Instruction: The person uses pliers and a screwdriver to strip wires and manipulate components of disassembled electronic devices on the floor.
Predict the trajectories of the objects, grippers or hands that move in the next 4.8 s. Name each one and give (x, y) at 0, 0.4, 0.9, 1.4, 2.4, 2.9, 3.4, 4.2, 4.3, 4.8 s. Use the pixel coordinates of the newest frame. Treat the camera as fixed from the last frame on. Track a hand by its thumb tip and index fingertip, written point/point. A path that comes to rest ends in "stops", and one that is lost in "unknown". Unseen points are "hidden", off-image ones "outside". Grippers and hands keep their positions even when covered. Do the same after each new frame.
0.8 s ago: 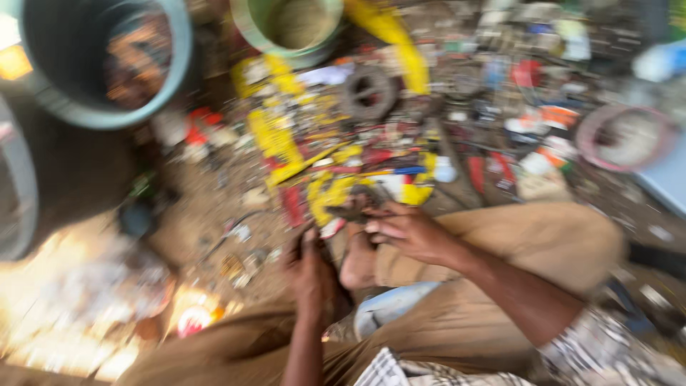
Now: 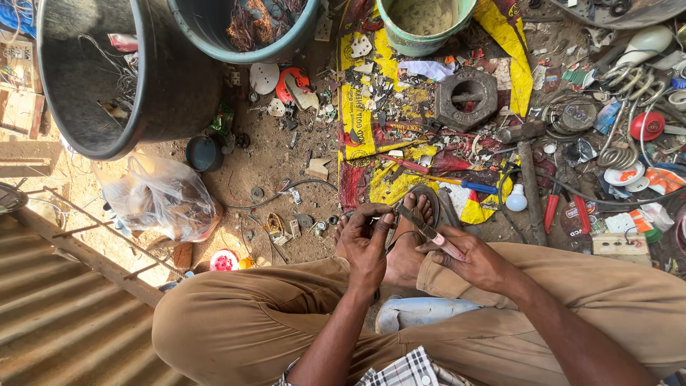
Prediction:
small metal hand tool with pinkish handle: (429, 232) (426, 234) (430, 235) (432, 232) (387, 209) (420, 242) (420, 246) (421, 255) (423, 259) (419, 269)
thin black wire: (401, 235) (398, 235) (400, 234) (401, 233) (405, 232) (423, 216) (421, 223) (418, 231) (424, 232) (425, 239)
left hand: (390, 216)/(388, 210) (386, 217)/(385, 210) (395, 223)/(393, 215) (394, 222)/(394, 213) (402, 216)/(398, 216) (431, 260)/(424, 248) (430, 268)/(429, 259) (433, 276)/(438, 239) (433, 279)/(436, 250) (415, 281)/(422, 256)
right hand: (431, 258)/(423, 249) (429, 261)/(430, 254) (435, 256)/(430, 239) (440, 250)/(434, 227) (409, 245)/(411, 230) (444, 218)/(432, 211) (446, 240)/(433, 228) (450, 252)/(438, 237) (457, 252)/(441, 243) (450, 263)/(437, 258)

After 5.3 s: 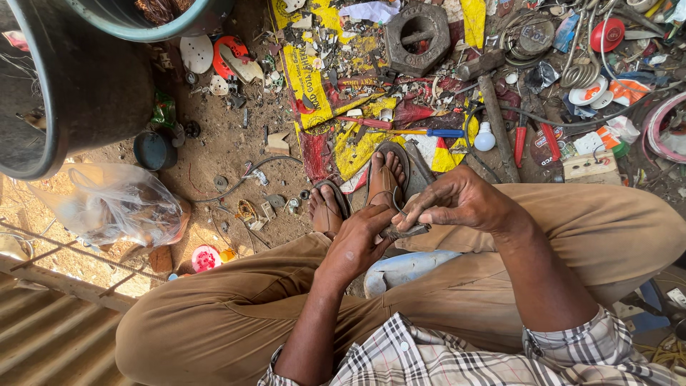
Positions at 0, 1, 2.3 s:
small metal hand tool with pinkish handle: (404, 232) (405, 227) (426, 282)
thin black wire: (394, 202) (394, 198) (422, 257)
blue and yellow screwdriver: (428, 132) (428, 132) (567, 222)
left hand: (391, 243)/(399, 217) (395, 237)/(398, 214) (431, 295)/(419, 277)
right hand: (424, 223)/(412, 221) (427, 216)/(417, 215) (582, 241)/(574, 211)

